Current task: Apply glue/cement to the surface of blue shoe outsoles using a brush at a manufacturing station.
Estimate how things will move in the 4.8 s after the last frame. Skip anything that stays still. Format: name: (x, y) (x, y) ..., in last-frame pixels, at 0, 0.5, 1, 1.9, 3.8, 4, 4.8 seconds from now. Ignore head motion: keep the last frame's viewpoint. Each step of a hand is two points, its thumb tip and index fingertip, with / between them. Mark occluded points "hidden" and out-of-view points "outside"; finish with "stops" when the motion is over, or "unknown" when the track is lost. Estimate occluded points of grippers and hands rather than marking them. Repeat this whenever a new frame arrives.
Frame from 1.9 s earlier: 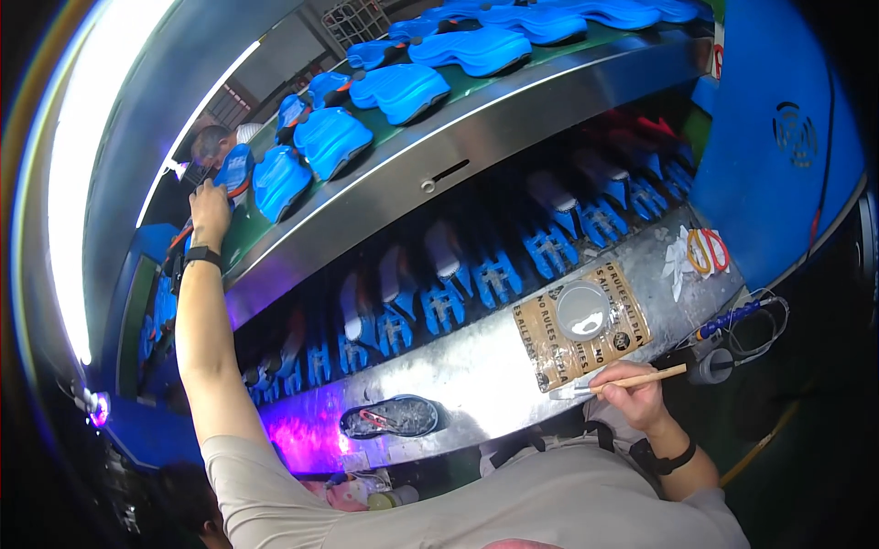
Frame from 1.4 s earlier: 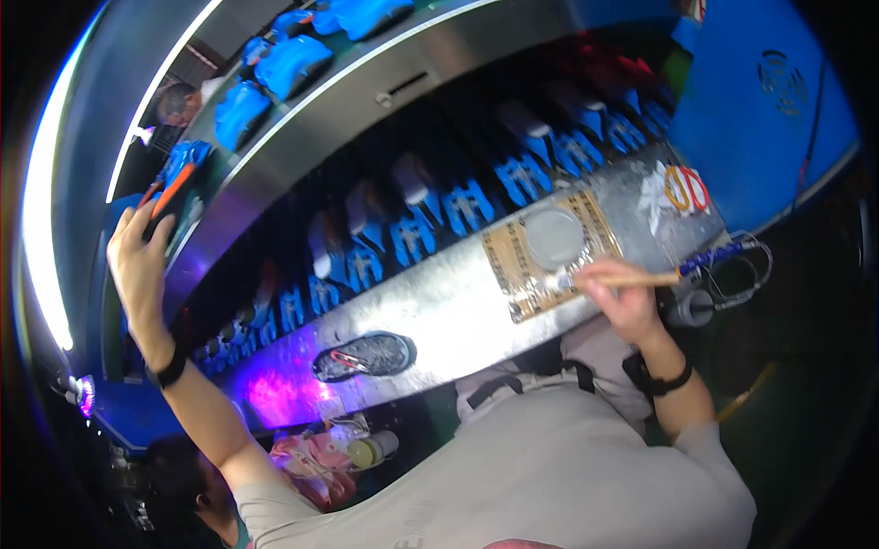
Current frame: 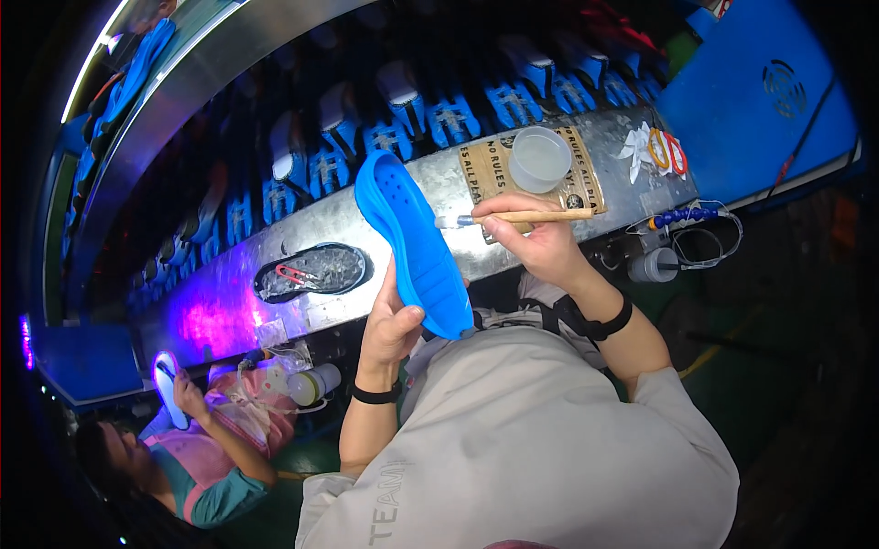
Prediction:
wooden-handled glue brush: (519, 217) (514, 242) (529, 279) (576, 249) (623, 170) (595, 159) (513, 233)
blue shoe outsole with orange trim: (415, 247) (410, 244) (390, 236) (370, 242) outside stops
blue shoe outsole with orange trim: hidden hidden hidden hidden (104, 128) (251, 261) (424, 301)
left hand: (422, 309)/(422, 245) (415, 309)/(417, 243) (409, 310)/(400, 235) (323, 288)/(389, 230) (59, 215)/(57, 228) (137, 249)/(147, 224) (404, 328)/(419, 284)
right hand: (487, 225)/(478, 217) (485, 245)/(480, 242) (495, 286)/(491, 284) (550, 251)/(532, 241) (605, 166)/(599, 160) (572, 159)/(570, 160) (485, 240)/(475, 230)

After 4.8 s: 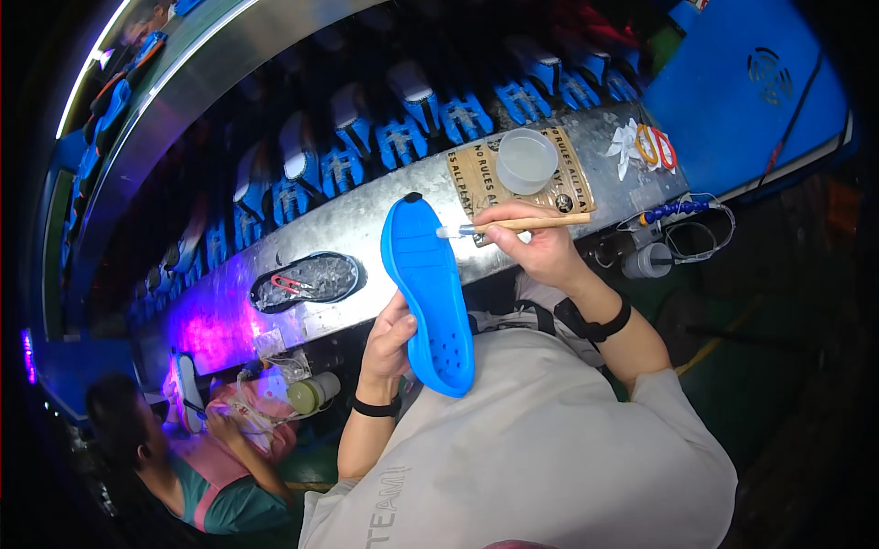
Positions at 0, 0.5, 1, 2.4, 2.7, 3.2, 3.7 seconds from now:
wooden-handled glue brush: (516, 225) (519, 249) (519, 237) (582, 259) (585, 252) (591, 184) (573, 150)
blue shoe outsole with orange trim: (430, 295) (427, 287) (425, 283) outside stops
blue shoe outsole with orange trim: hidden hidden hidden (137, 40) (135, 54) (135, 63) (196, 182)
left hand: (413, 319)/(425, 278) (412, 312)/(424, 271) (414, 320)/(423, 270) (150, 31)/(162, 30) (136, 73)/(134, 67) (120, 90)/(119, 90) (211, 230)/(216, 195)
right hand: (491, 232)/(480, 224) (490, 256)/(483, 253) (488, 240)/(482, 234) (554, 260)/(542, 252) (564, 251)/(553, 247) (565, 183)/(560, 178) (555, 155)/(554, 156)

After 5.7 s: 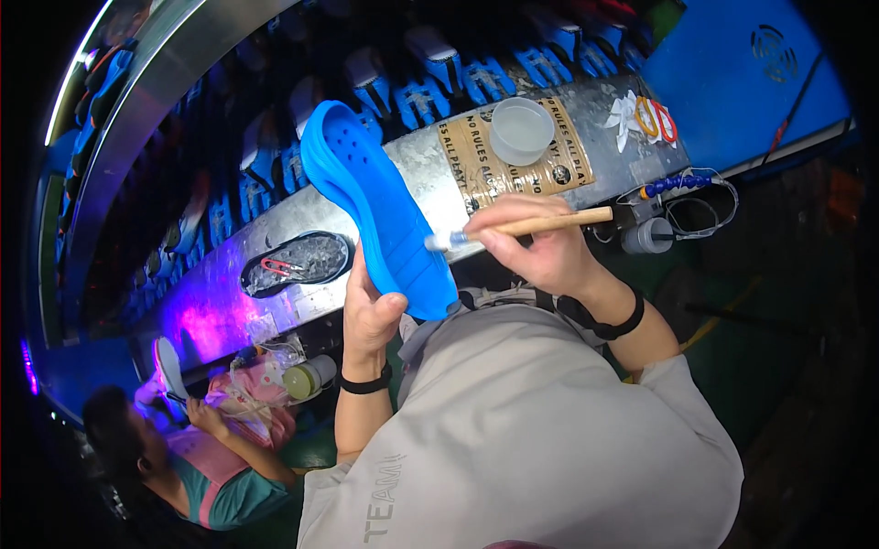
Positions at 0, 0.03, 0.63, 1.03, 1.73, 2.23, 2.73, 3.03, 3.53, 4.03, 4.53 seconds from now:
wooden-handled glue brush: (522, 228) (518, 223) (538, 237) (618, 138) (606, 158) (604, 158) (590, 133) (576, 124) (536, 181) (492, 227) (493, 202)
blue shoe outsole with orange trim: (380, 213) (382, 213) (370, 220) (348, 216) outside stops
blue shoe outsole with orange trim: hidden hidden hidden hidden (93, 83) (98, 83) (194, 261) (379, 327) (397, 288) stops
left hand: (406, 298)/(400, 218) (408, 299)/(402, 218) (354, 283)/(395, 217) (294, 270)/(364, 219) unknown
right hand: (483, 244)/(477, 241) (482, 237)/(475, 233) (507, 246)/(494, 242) (607, 130)/(598, 118) (591, 143)/(586, 133) (590, 146)/(585, 137) (563, 129)/(558, 129) (550, 128)/(549, 127) (505, 184)/(496, 178) (461, 230)/(452, 225) (459, 203)/(447, 195)

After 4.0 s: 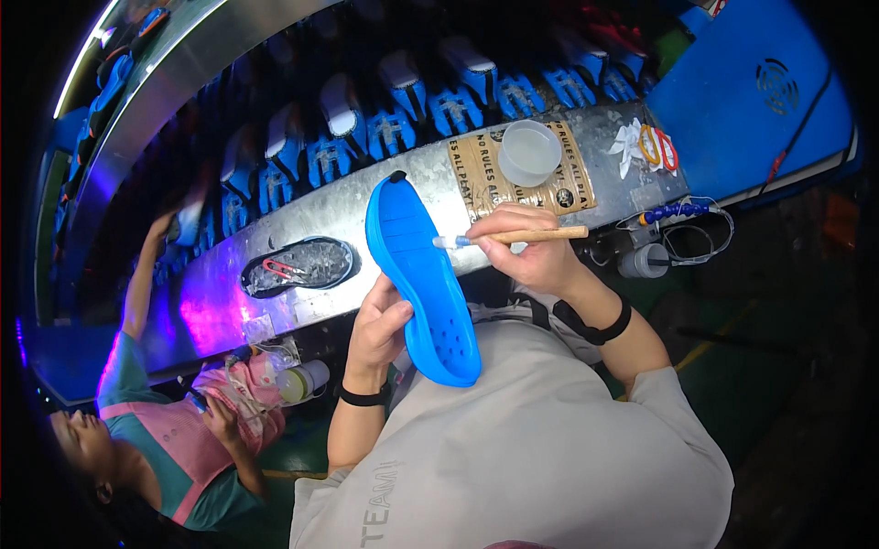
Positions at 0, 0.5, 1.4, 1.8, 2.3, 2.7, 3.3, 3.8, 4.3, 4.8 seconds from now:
wooden-handled glue brush: (512, 237) (517, 214) (525, 278) (538, 274) (594, 228) (621, 189) (603, 191) stops
blue shoe outsole with orange trim: (423, 281) (425, 285) (408, 273) (405, 273) (345, 278) (306, 271) hidden (115, 114) (123, 126) outside
left hand: (410, 306)/(416, 257) (413, 315)/(423, 264) (400, 303)/(402, 247) (394, 298)/(399, 245) (319, 283)/(366, 242) (285, 284)/(322, 244) (79, 83)/outside (107, 140)/(146, 62) (113, 150)/(150, 72) outside
right hand: (484, 238)/(475, 232) (486, 213)/(476, 204) (494, 286)/(487, 282) (497, 290)/(489, 286) (579, 229)/(559, 218) (603, 173)/(598, 161) (589, 179)/(584, 170) stops

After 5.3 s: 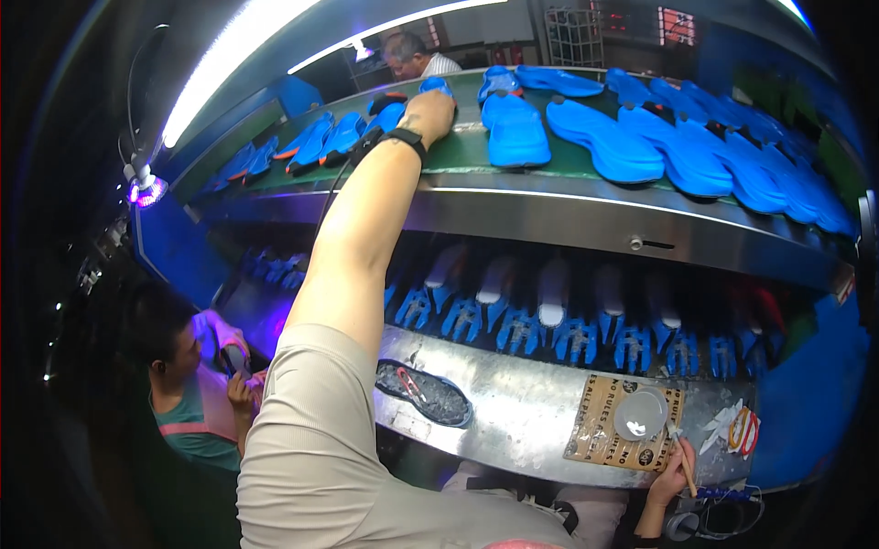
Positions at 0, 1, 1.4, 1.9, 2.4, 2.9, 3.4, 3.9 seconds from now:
wooden-handled glue brush: (683, 460) (685, 426) (690, 436) (614, 462) (585, 475) (578, 501) (583, 493) (637, 498)
blue shoe outsole with orange trim: (435, 91) (485, 355) (509, 440) (518, 435) (518, 434) (509, 418) (519, 420) (512, 374)
left hand: (445, 115)/(444, 114) (469, 370)/(481, 348) (467, 447)/(516, 448) (488, 486)/(517, 435) (487, 491)/(518, 437) (481, 480)/(507, 420) (493, 492)/(516, 420) (428, 422)/(522, 382)
right hand: (678, 452)/(680, 442) (673, 420)/(672, 417) (666, 426)/(666, 422) (598, 456)/(595, 444) (566, 468)/(566, 461) (552, 496)/(552, 491) (560, 484)/(560, 477) (629, 492)/(623, 480)

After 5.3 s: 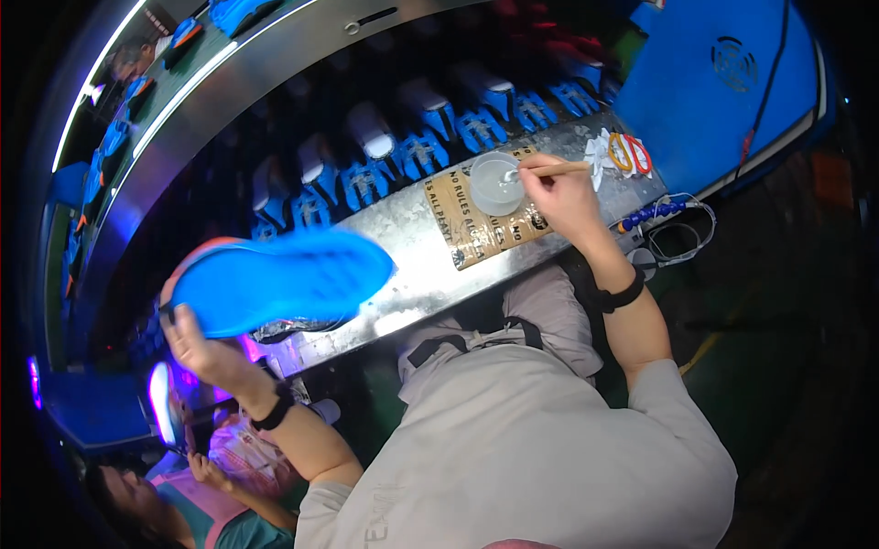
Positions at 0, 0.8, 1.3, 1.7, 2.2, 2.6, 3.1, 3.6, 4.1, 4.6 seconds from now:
wooden-handled glue brush: (548, 170) (484, 249) (482, 249) (478, 266) (489, 302) (509, 301) (544, 269) (536, 250) (551, 231) (557, 180)
blue shoe outsole with orange trim: (279, 283) (414, 323) (409, 315) (398, 310) (388, 310) (372, 306) (160, 67) (199, 29) stops
blue shoe outsole with orange trim: hidden hidden hidden hidden hidden hidden hidden (120, 79) (131, 80) (123, 132)
left hand: (180, 304)/(181, 283) (403, 347)/(413, 303) (400, 343)/(407, 297) (392, 341)/(397, 292) (379, 342)/(381, 291) (361, 333)/(363, 284) (113, 93)/(137, 71) (199, 25)/(192, 24) (134, 102)/(136, 94) (100, 159)/(102, 172)
right hand: (522, 174)/(521, 176) (458, 259)/(449, 252) (454, 258)/(447, 256) (451, 272)/(444, 269) (459, 313)/(455, 311) (477, 316)/(466, 311) (526, 273)/(507, 269) (519, 252)/(505, 250) (534, 230)/(521, 232) (531, 180)/(529, 181)

